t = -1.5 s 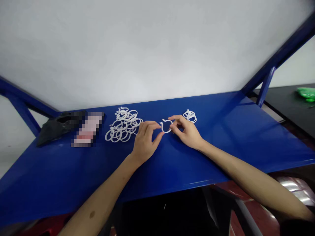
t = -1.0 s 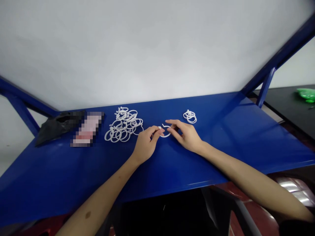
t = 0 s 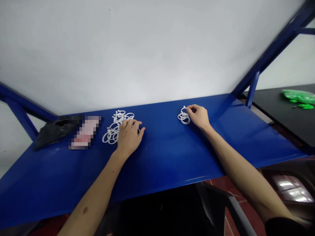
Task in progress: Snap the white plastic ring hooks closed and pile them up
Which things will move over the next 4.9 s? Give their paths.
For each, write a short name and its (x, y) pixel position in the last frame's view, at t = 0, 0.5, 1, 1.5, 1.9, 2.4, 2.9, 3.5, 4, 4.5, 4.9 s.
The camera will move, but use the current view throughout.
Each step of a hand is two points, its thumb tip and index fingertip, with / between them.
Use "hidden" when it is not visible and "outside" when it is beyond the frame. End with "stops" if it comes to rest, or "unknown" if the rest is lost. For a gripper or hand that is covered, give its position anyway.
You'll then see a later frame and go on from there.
white plastic ring hook: hidden hidden hidden (151, 124) (159, 129) (157, 134) (159, 138) (195, 116) (191, 117) stops
white plastic ring hook: hidden hidden hidden hidden hidden hidden hidden hidden (147, 128) (156, 132) (159, 134)
left hand: (144, 127)/(142, 123) (144, 128)/(143, 125) (131, 125)/(135, 122) (152, 131)/(153, 131) (154, 129)/(152, 128) (157, 131)/(159, 132) (155, 135)/(158, 139) (145, 132)/(141, 130) (150, 134)/(152, 132) (160, 138)/(157, 143) (155, 132)/(156, 135)
right hand: (188, 108)/(186, 109) (189, 109)/(189, 112) (178, 113)/(176, 114) (163, 130)/(161, 126) (165, 128)/(163, 125) (162, 134)/(159, 134) (162, 139)/(160, 140) (197, 113)/(197, 111) (196, 109)/(195, 107) (160, 133)/(157, 128) (161, 133)/(159, 133)

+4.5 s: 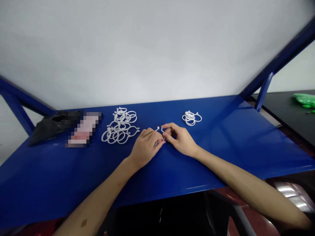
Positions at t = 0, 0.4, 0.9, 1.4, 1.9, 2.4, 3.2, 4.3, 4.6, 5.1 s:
white plastic ring hook: (160, 133) (162, 136) (161, 138) (168, 130) (161, 140) (199, 110) (198, 115) (197, 116) (197, 116) hidden
white plastic ring hook: hidden (156, 139) (156, 136) (157, 134) (160, 144) (147, 143) (146, 139) (159, 136) (159, 140) (190, 113)
left hand: (163, 139)/(159, 144) (158, 133)/(159, 136) (159, 137)/(157, 142) (157, 134)/(155, 135) (159, 137)/(155, 126) (148, 132)/(147, 124) (147, 133)/(146, 126) (157, 133)/(159, 134) (156, 135)/(159, 139) (141, 126)/(141, 120)
right hand: (164, 134)/(160, 129) (164, 134)/(162, 134) (165, 140)/(161, 141) (170, 128)/(166, 127) (163, 136)/(160, 135) (202, 107)/(199, 107) (202, 112)/(202, 113) (165, 137)/(162, 136) (165, 141)/(162, 143) (191, 110)/(189, 111)

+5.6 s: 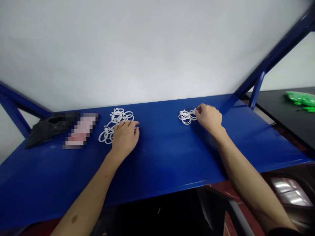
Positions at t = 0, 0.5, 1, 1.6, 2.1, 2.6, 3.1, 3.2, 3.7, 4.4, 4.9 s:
white plastic ring hook: hidden hidden (138, 125) (154, 127) (159, 130) (159, 139) (189, 110) (191, 111) hidden hidden hidden
white plastic ring hook: hidden hidden hidden hidden (132, 132) (132, 132) (132, 132) (132, 132) (144, 129) (156, 137) (168, 115)
left hand: (137, 127)/(139, 124) (128, 130)/(131, 125) (138, 123)/(140, 118) (154, 132)/(151, 125) (155, 132)/(155, 129) (153, 137)/(157, 141) (136, 132)/(138, 124) (136, 132)/(139, 127) (146, 131)/(147, 124) (157, 134)/(157, 134) (149, 129)/(151, 121)
right hand: (198, 111)/(198, 111) (182, 113)/(183, 114) (164, 132)/(161, 129) (160, 135)/(160, 135) (163, 130)/(163, 126) (164, 139)/(161, 142) (190, 108)/(190, 108) (194, 109)/(192, 108) (175, 118)/(173, 116) (160, 137)/(159, 139) (172, 120)/(169, 120)

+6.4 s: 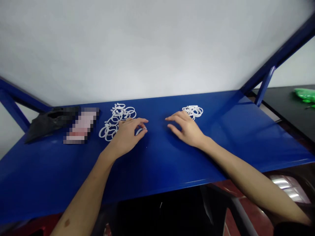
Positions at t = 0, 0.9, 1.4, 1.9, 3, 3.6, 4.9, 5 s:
white plastic ring hook: (141, 130) (158, 134) (161, 130) (195, 107) hidden hidden hidden hidden
white plastic ring hook: hidden hidden hidden hidden (145, 121) (162, 127) (197, 115) (197, 115)
left hand: (146, 129)/(149, 123) (158, 128)/(158, 132) (158, 129)/(158, 128) (135, 127)/(138, 123) (146, 125)/(145, 126) (158, 129)/(155, 125) (140, 127)/(139, 124) (141, 127)/(139, 124)
right hand: (170, 125)/(165, 121) (163, 135)/(162, 136) (166, 129)/(161, 130) (197, 103)/(194, 104) (192, 108)/(188, 108) (166, 127)/(165, 124) (199, 117)/(198, 117) (199, 117)/(199, 115)

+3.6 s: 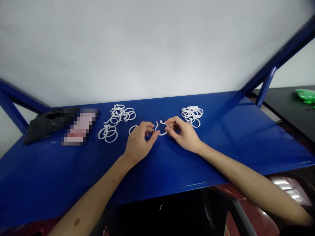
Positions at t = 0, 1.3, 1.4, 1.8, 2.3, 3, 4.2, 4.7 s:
white plastic ring hook: (162, 128) (197, 116) (197, 116) (196, 116) hidden hidden hidden hidden
white plastic ring hook: (134, 130) (134, 130) (134, 130) (137, 131) (146, 135) (161, 133) (197, 115) hidden
left hand: (157, 130)/(155, 126) (139, 128)/(139, 125) (140, 129)/(138, 125) (137, 129)/(138, 124) (142, 130)/(143, 131) (157, 132)/(158, 132) (135, 122)/(134, 120) (139, 120)/(138, 121)
right hand: (166, 129)/(165, 125) (199, 118)/(198, 118) (199, 118)/(199, 117) (200, 113)/(201, 113) (172, 125)/(174, 124) (164, 132)/(162, 132) (196, 114)/(193, 117) (188, 113)/(185, 114)

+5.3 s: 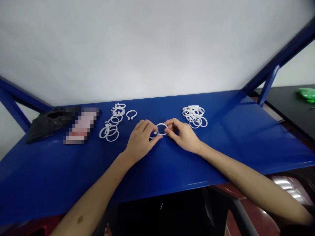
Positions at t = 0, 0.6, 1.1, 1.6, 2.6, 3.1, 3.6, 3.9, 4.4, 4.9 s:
white plastic ring hook: (162, 129) (163, 130) (165, 132) (163, 136) (199, 112) hidden hidden hidden hidden hidden
white plastic ring hook: (153, 134) (153, 134) hidden hidden (151, 134) (157, 133) (160, 132) (160, 135) (193, 111) (197, 113)
left hand: (160, 134)/(157, 132) (157, 132)/(159, 129) (159, 131)/(162, 132) (158, 133)/(160, 137) (149, 129)/(148, 130) (154, 128)/(154, 129) (158, 127)/(158, 129) (157, 130)/(159, 130) (145, 122)/(143, 113) (141, 123)/(141, 121)
right hand: (165, 129)/(164, 126) (166, 129)/(165, 128) (167, 129)/(164, 126) (166, 135)/(161, 137) (200, 110)/(197, 109) (168, 128)/(166, 120) (163, 132)/(162, 127) (165, 135)/(164, 139) (193, 106)/(191, 107) (200, 108)/(197, 109)

